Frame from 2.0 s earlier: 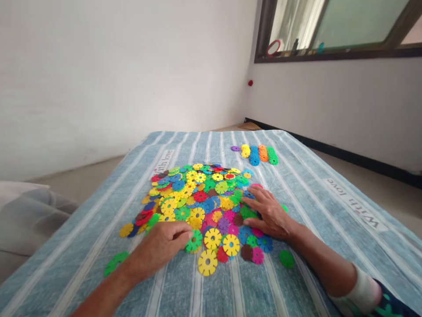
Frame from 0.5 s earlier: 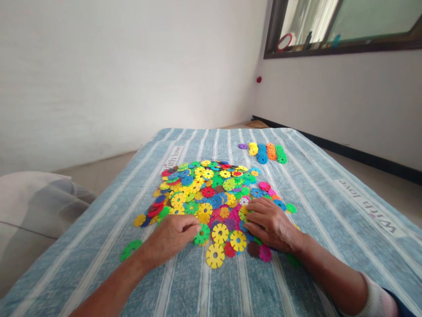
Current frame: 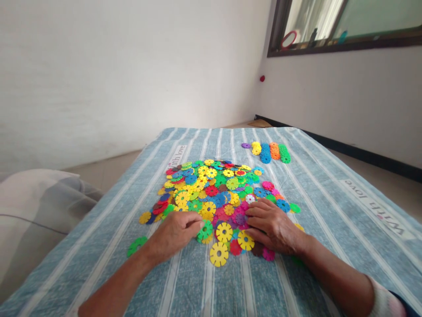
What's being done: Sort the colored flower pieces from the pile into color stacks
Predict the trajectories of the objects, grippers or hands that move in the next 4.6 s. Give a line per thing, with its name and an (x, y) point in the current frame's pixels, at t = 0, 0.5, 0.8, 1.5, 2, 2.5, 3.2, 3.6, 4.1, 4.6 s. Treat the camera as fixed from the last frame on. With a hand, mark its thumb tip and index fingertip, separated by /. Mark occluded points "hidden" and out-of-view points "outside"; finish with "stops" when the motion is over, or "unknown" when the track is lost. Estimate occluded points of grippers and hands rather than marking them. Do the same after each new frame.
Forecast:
green flower piece: (205, 230) (206, 228) (206, 229) (208, 227) (227, 238) (236, 228) (236, 228) (236, 228) (233, 231) (229, 235)
green flower piece: hidden hidden hidden hidden hidden (206, 229) (204, 232) (205, 235) (218, 229) (227, 236)
yellow flower piece: (224, 232) (224, 232) (229, 225) (234, 223) stops
left hand: (202, 222)/(198, 236) (201, 222)/(199, 233) (201, 222)/(199, 234) (205, 221)/(202, 233) (222, 235)/(226, 239) (203, 233)/(192, 246) (198, 241)/(197, 238) (204, 237)/(193, 239) (219, 233)/(207, 240) (228, 244)/(218, 249)
right hand: (246, 232)/(249, 234) (242, 247)/(238, 236) (239, 253)/(233, 238) (237, 248)/(241, 247) (237, 239)/(233, 244) (244, 229)/(243, 235) (244, 228)/(243, 234) (245, 229)/(241, 232) (241, 232)/(240, 236) (236, 238)/(234, 239)

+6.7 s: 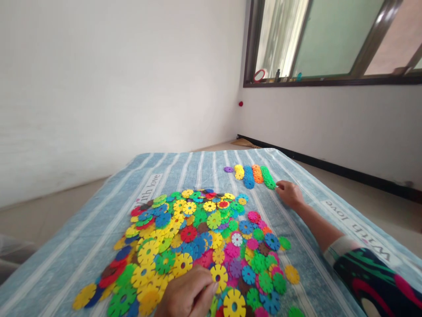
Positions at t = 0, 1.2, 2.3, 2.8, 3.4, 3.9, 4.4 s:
right hand: (278, 188)/(275, 187) (261, 221)/(256, 222) stops

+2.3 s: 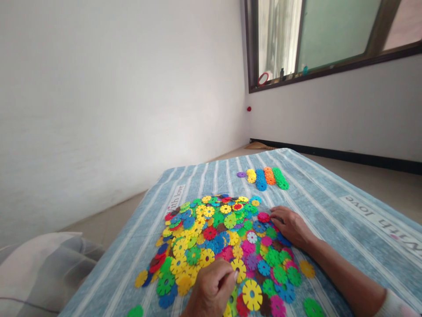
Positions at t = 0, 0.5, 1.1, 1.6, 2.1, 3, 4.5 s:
yellow flower piece: (238, 270) (238, 270) (238, 270) (238, 270) (238, 270) (226, 286) (242, 271)
yellow flower piece: (252, 295) (252, 295) (252, 295) (252, 295) (252, 295) (255, 295) (245, 270)
left hand: (232, 272)/(231, 288) (232, 271)/(232, 286) (232, 270)/(234, 279) (236, 272)/(236, 265) (233, 275)/(235, 275) (226, 264)/(225, 273) (235, 272)/(238, 278)
right hand: (272, 218)/(267, 222) (272, 219)/(267, 221) (273, 219)/(268, 222) (274, 220)/(269, 222) (274, 219)/(270, 222) (259, 316)/(244, 278) (248, 272)/(254, 273)

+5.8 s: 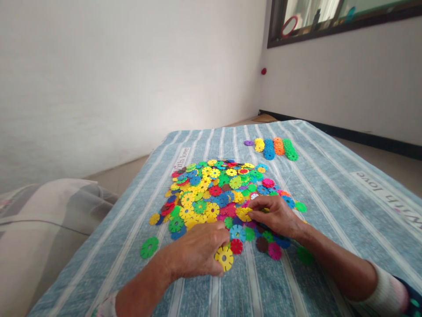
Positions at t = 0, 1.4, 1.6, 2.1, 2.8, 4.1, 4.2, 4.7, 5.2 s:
yellow flower piece: (244, 214) (241, 218) (240, 218) (238, 219) (260, 147) stops
yellow flower piece: (245, 214) (241, 218) (241, 218) (238, 219) (260, 147) stops
yellow flower piece: (224, 258) (237, 220) (237, 219) (237, 219) (260, 147) stops
left hand: (220, 263)/(221, 257) (231, 223)/(231, 236) (232, 221)/(235, 231) (233, 220)/(236, 219) (229, 220)/(231, 227) (228, 222)/(232, 227) (228, 222)/(232, 228) (227, 220)/(231, 225) (227, 218)/(232, 221)
right hand: (250, 214)/(248, 218) (244, 218)/(245, 220) (243, 219)/(244, 219) (244, 221)/(238, 225) (263, 148)/(259, 147) (261, 145)/(259, 142) (261, 144)/(260, 143) (266, 167)/(266, 172) (278, 190)/(276, 194)

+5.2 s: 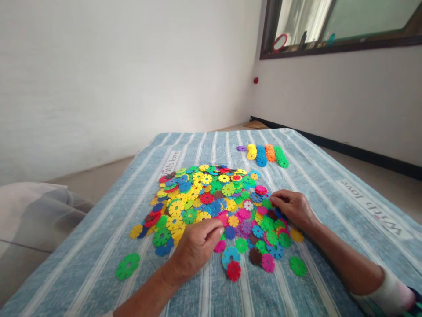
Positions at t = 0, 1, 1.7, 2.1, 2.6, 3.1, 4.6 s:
blue flower piece: (280, 211) (280, 211) (280, 209) (281, 210) (283, 209) (282, 205) (279, 190)
left hand: (221, 230)/(225, 232) (227, 256)/(231, 252) (226, 259)/(229, 259) (226, 257)/(228, 258) (231, 248)/(228, 257) (250, 207)/(249, 212) (264, 193)/(263, 204)
right hand: (272, 198)/(270, 203) (276, 192)/(275, 196) (281, 212)/(273, 203) (282, 214)/(274, 208) (283, 210)/(285, 205) (284, 206)/(284, 204) (279, 189)/(277, 194)

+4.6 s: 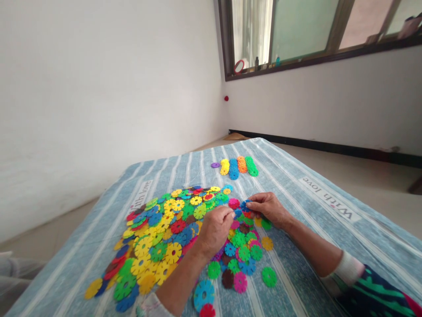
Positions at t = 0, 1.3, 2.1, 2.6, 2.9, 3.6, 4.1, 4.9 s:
blue flower piece: (245, 206) (232, 215) (231, 179) stops
left hand: (231, 213)/(233, 223) (214, 239)/(217, 249) (207, 256)/(211, 265) (207, 256)/(212, 265) (208, 257)/(212, 266) (212, 259)/(215, 268) stops
right hand: (245, 205)/(246, 210) (237, 215)/(235, 217) (236, 178)/(235, 176) (236, 177)/(236, 175) (238, 180)/(238, 176) (243, 227)/(239, 220) (249, 232)/(244, 227) (247, 232)/(244, 231)

